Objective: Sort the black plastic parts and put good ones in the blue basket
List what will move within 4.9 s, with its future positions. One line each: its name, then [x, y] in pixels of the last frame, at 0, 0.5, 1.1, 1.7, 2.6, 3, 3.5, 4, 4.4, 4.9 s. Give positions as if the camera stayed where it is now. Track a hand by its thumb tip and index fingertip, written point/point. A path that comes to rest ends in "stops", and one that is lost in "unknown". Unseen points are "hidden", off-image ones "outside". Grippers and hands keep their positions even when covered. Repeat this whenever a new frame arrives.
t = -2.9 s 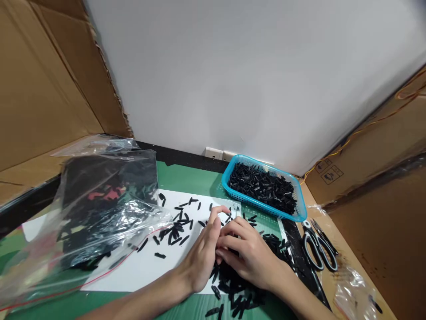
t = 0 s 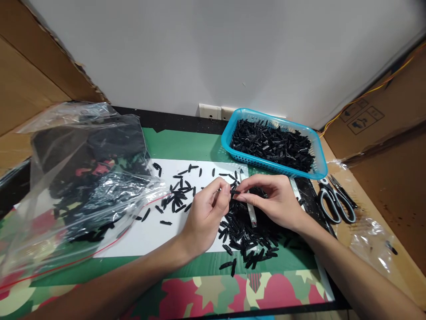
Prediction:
long white flat trimming tool: [251, 211] [251, 211] [251, 211] [251, 211] [251, 211] [251, 211] [249, 205] [256, 201] [302, 207] [286, 213]
right hand: [236, 197]/[235, 193] [237, 196]/[237, 195] [238, 195]/[236, 197] [238, 198]/[237, 201] [240, 193]/[238, 191] [241, 192]/[239, 191] [256, 184]/[240, 185] [257, 180]/[246, 183] [256, 193]/[255, 191] [249, 200]/[241, 197]

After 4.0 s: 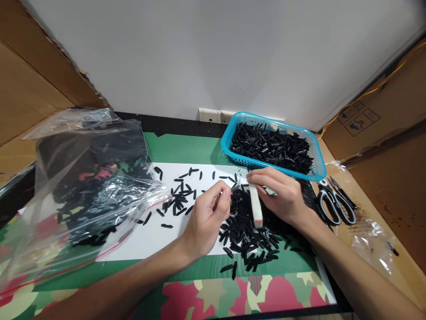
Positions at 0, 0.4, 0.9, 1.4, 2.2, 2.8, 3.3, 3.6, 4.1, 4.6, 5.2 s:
long white flat trimming tool: [256, 204] [300, 208] [286, 215] [284, 210] [284, 217] [271, 243] [272, 222] [287, 211] [289, 208] [287, 213] [288, 216]
right hand: [257, 183]/[246, 186] [256, 196]/[255, 193] [249, 203]/[241, 200] [250, 203]/[256, 206] [249, 201]/[253, 207] [245, 207]/[245, 222] [253, 192]/[249, 203] [250, 194]/[255, 194] [247, 196]/[252, 199] [246, 198]/[252, 204] [246, 203]/[253, 210]

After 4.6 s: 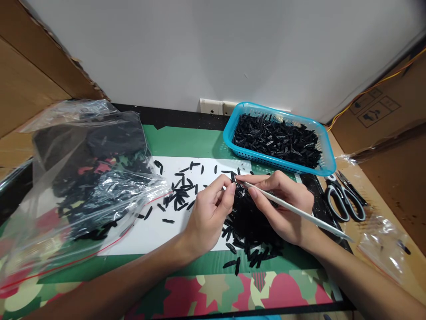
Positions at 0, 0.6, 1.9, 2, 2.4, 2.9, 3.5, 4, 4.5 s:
long white flat trimming tool: [295, 210] [295, 214] [279, 238] [279, 239] [277, 231] [297, 213] [286, 233] [255, 213] [256, 212]
left hand: [235, 186]/[230, 202] [235, 191]/[230, 207] [233, 179]/[227, 202] [234, 179]/[227, 202] [236, 183]/[227, 203] [229, 181]/[223, 201] [233, 182]/[225, 203] [229, 178]/[226, 198] [234, 184]/[229, 204]
right hand: [249, 194]/[256, 200] [249, 198]/[257, 207] [251, 204]/[252, 216] [253, 208]/[252, 218] [254, 199]/[255, 214] [249, 199]/[258, 205] [247, 201]/[248, 210] [252, 187]/[244, 194] [244, 189]/[241, 191]

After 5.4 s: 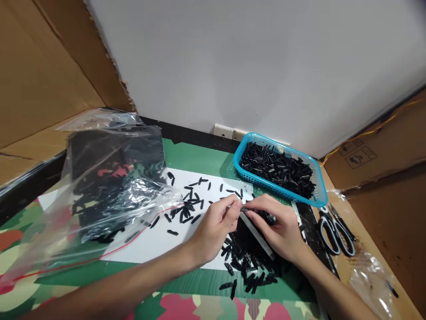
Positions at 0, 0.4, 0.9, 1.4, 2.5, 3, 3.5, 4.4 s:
small black plastic part: [243, 208] [247, 205] [248, 204] [249, 205] hidden [253, 207] [251, 208] [247, 209]
left hand: [243, 201]/[234, 220] [245, 204]/[241, 218] [245, 206]/[241, 209] [246, 205]/[242, 207] [246, 215]/[251, 219] [252, 213]/[249, 218] [245, 206]/[245, 216] [247, 206]/[245, 217]
right hand: [250, 214]/[242, 212] [253, 209]/[247, 206] [253, 209]/[251, 206] [252, 211]/[250, 207] [256, 215]/[249, 223] [256, 214]/[260, 231] [260, 204]/[257, 213] [253, 217]/[251, 220]

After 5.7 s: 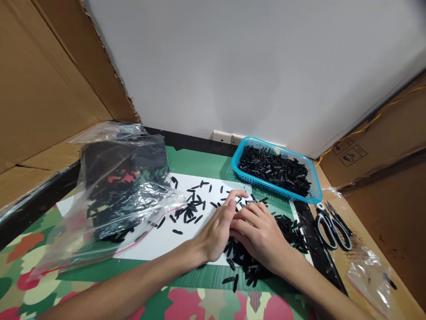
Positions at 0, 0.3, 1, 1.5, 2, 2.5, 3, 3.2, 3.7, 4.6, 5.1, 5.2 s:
long white flat trimming tool: [260, 229] [260, 229] [260, 229] [260, 229] [260, 229] [249, 220] [276, 205] [273, 197] [272, 201] [268, 220] [289, 222] [285, 229]
left hand: [236, 199]/[249, 198] [237, 199]/[249, 201] [245, 204]/[243, 216] [244, 203]/[243, 221] [247, 208]/[244, 222] [239, 196]/[236, 214] [240, 198]/[235, 218] [240, 201]/[237, 221] [239, 198]/[237, 215] [234, 193]/[235, 210] [240, 198]/[239, 216] [242, 202]/[240, 218]
right hand: [229, 227]/[228, 230] [233, 225]/[231, 231] [252, 209]/[249, 206] [252, 206]/[250, 210] [253, 206]/[250, 211] [249, 219]/[254, 228] [271, 183]/[271, 199] [268, 193]/[272, 198] [261, 199]/[261, 186] [272, 196]/[260, 183] [256, 211]/[250, 208] [256, 211]/[253, 209]

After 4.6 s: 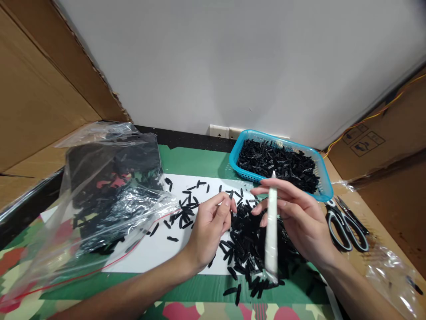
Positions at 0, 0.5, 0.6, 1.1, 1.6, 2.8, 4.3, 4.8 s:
long white flat trimming tool: [272, 228] [297, 230] [292, 238] [290, 246] [284, 257] [293, 233] [281, 257] [290, 239]
left hand: [232, 195]/[234, 214] [239, 201]/[238, 220] [241, 204]/[240, 222] [244, 210]/[241, 227] [247, 212]/[236, 232] [244, 203]/[242, 221] [249, 210]/[236, 231] [240, 201]/[234, 222]
right hand: [276, 198]/[261, 183] [257, 215]/[251, 212] [258, 215]/[254, 214] [256, 220]/[254, 222] [254, 221]/[252, 230] [255, 215]/[256, 216] [258, 216]/[255, 228] [258, 216]/[260, 220]

